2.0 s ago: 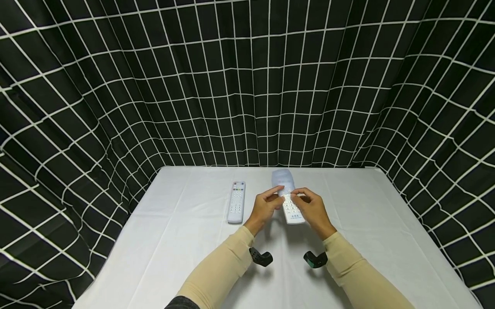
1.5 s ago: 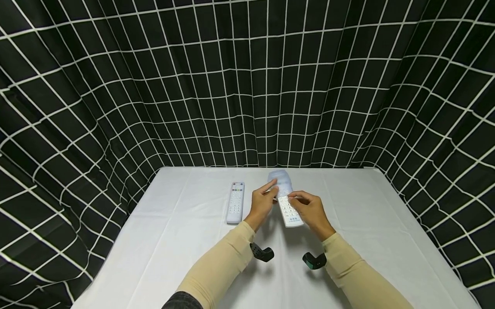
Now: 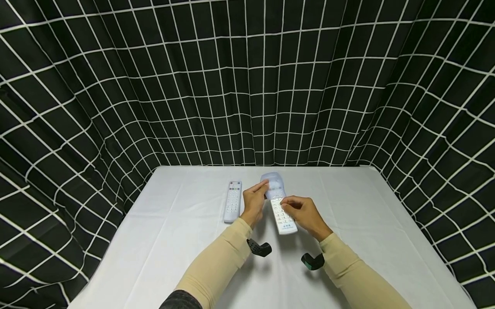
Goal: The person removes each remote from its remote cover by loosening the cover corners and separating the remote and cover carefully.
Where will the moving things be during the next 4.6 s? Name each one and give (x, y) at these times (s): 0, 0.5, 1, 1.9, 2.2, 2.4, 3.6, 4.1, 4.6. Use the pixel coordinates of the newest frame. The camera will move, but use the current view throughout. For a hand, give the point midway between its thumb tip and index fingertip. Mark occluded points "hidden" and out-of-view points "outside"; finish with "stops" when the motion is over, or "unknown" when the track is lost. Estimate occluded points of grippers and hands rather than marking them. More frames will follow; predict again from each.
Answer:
white remote control: (280, 206) (278, 206) (276, 210) (276, 209) (278, 210) (280, 211) (285, 222) (288, 212) (298, 198)
translucent silicone remote cover: (274, 185) (272, 185) (269, 187) (268, 182) (267, 182) (268, 182) (264, 180) (264, 188) (270, 194)
left hand: (273, 182) (270, 181) (266, 181) (265, 177) (265, 176) (265, 176) (263, 176) (268, 183) (270, 186)
right hand: (286, 205) (284, 206) (283, 209) (284, 210) (285, 210) (286, 211) (292, 221) (297, 212) (305, 198)

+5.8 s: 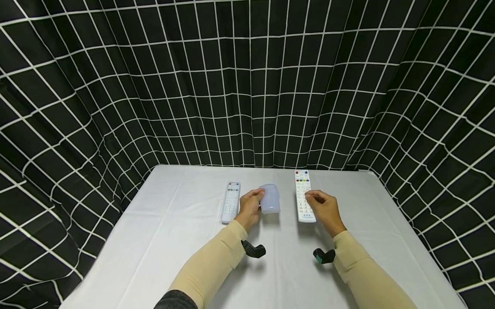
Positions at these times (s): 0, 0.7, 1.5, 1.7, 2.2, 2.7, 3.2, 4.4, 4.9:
white remote control: (304, 196) (306, 204) (307, 210) stops
translucent silicone remote cover: (270, 198) (270, 199) (271, 200) (271, 201) (271, 202) (272, 202) (274, 203) (275, 205) (269, 208)
left hand: (270, 191) (270, 192) (271, 195) (271, 196) (272, 196) (274, 198) (279, 200) (275, 207) (270, 201)
right hand: (311, 195) (313, 203) (314, 210) (313, 209) (315, 210) (316, 211) (319, 211) (322, 210) (321, 203)

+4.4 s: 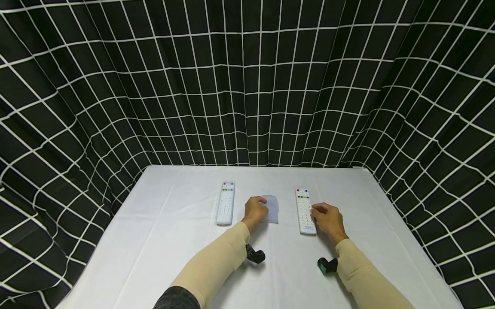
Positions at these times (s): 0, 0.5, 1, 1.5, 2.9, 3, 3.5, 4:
left hand: (270, 207) (265, 201) (255, 190) (241, 188) (213, 193) (212, 194) (212, 199) (215, 202)
right hand: (317, 209) (317, 202) (305, 192) (296, 186) (264, 188) (261, 189) (253, 193) (249, 198)

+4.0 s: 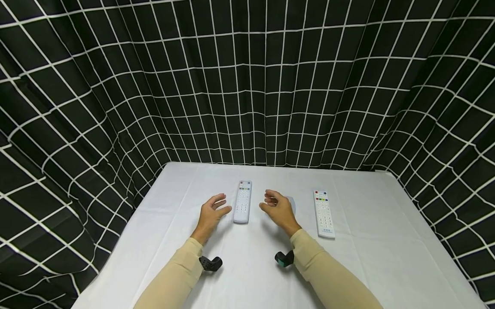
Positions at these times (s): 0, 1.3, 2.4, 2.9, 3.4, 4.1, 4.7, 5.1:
white remote in translucent cover: (243, 202) (242, 200) (241, 198) (240, 201) (239, 202) (243, 209) stops
left hand: (232, 201) (241, 216) (241, 204) (242, 200) (242, 198) (244, 202) (243, 202) (240, 204)
right hand: (267, 198) (251, 220) (249, 204) (250, 199) (248, 198) (252, 195) (252, 198) (251, 202)

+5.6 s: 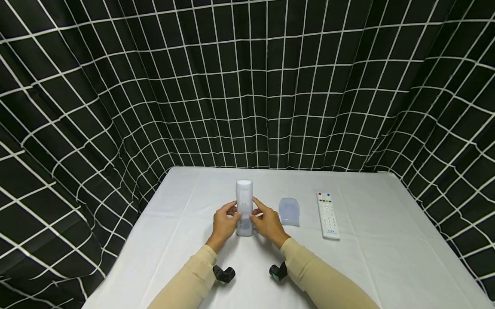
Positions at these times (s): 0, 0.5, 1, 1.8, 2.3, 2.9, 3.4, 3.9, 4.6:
white remote in translucent cover: (244, 208) (246, 206) (248, 212) (247, 219) (247, 219) (247, 220) (248, 218) (247, 212) (248, 210)
left hand: (244, 207) (245, 208) (247, 217) (247, 223) (247, 224) (247, 223) (247, 220) (247, 217) (248, 210)
right hand: (256, 206) (256, 208) (257, 215) (255, 224) (257, 223) (257, 221) (260, 218) (260, 213) (258, 204)

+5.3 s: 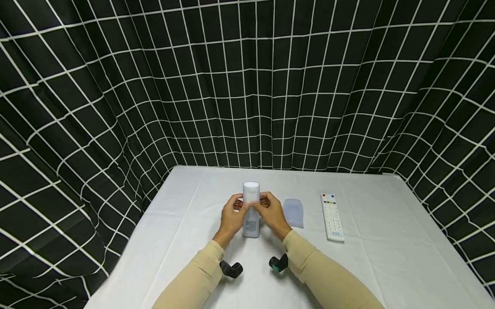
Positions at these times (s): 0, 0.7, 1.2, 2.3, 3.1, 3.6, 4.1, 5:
left hand: (252, 200) (251, 193) (249, 191) (253, 192) (253, 195) (253, 197) (253, 197) (250, 189)
right hand: (258, 200) (259, 195) (258, 193) (258, 194) (262, 186) (259, 187) (259, 189) (260, 193)

